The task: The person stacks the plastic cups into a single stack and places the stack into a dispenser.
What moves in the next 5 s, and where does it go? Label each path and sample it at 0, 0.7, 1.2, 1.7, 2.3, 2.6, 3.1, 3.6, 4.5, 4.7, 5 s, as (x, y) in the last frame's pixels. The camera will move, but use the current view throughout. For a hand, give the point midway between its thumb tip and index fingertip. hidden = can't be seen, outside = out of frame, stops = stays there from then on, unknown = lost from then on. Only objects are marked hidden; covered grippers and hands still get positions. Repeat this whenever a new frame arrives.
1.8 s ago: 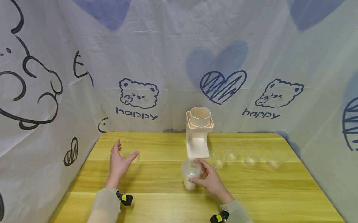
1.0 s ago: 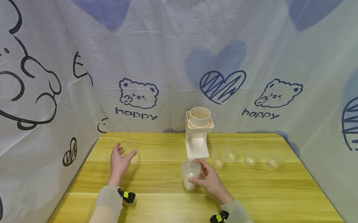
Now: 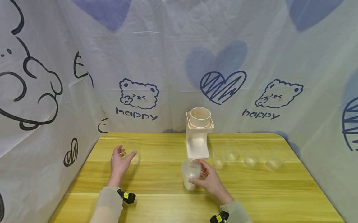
clear plastic cup: (132, 153) (138, 154) (145, 149) (156, 146) (171, 151) (176, 153) (184, 154) (190, 159) (191, 168) stops
left hand: (130, 146) (137, 143) (145, 140) (154, 140) (168, 144) (173, 146) (181, 147) (186, 152) (186, 160) stops

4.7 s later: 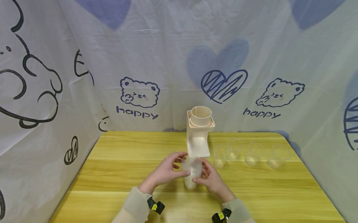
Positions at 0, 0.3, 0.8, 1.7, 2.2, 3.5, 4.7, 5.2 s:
right hand: (192, 165) (191, 165) (192, 165) (192, 166) (194, 168) (220, 154) (218, 150) (217, 150)

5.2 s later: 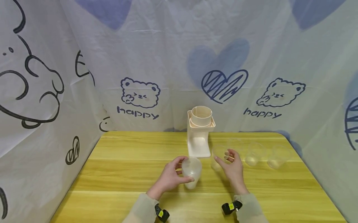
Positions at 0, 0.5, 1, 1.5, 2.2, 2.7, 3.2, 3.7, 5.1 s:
clear plastic cup: (219, 160) (217, 155) (212, 148) (202, 152) (194, 161) (192, 167) (192, 170) stops
right hand: (218, 150) (216, 146) (214, 139) (203, 143) (194, 153) (192, 158) (192, 161) (194, 159) (226, 138)

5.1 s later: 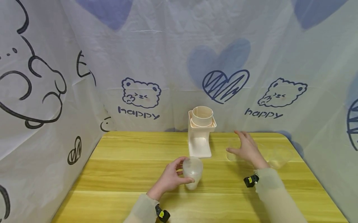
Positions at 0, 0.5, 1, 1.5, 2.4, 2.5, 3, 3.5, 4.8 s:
clear plastic cup: (234, 151) (232, 152) (227, 156) (225, 157) (222, 156) (221, 155) (217, 147) (208, 148) (194, 163)
right hand: (227, 138) (227, 141) (222, 145) (220, 148) (216, 144) (216, 143) (213, 141) (206, 141) (193, 157)

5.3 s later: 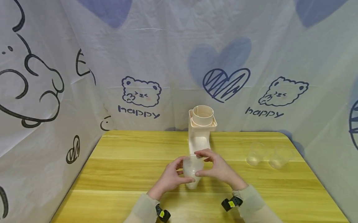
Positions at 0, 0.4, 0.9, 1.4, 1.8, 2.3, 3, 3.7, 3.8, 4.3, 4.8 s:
right hand: (192, 160) (193, 161) (193, 161) (193, 160) (197, 157) (224, 144) (248, 141) (252, 143) (253, 143) (252, 144) (250, 145)

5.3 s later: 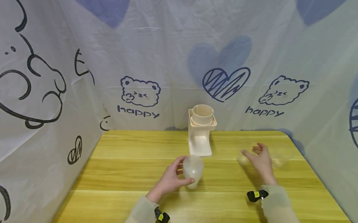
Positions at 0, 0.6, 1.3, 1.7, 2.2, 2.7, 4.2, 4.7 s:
clear plastic cup: (247, 154) (233, 154) (220, 153) (214, 152) (208, 150) (199, 154) (193, 165) (193, 167)
right hand: (246, 144) (232, 144) (217, 143) (214, 142) (207, 141) (199, 145) (192, 157) (192, 158)

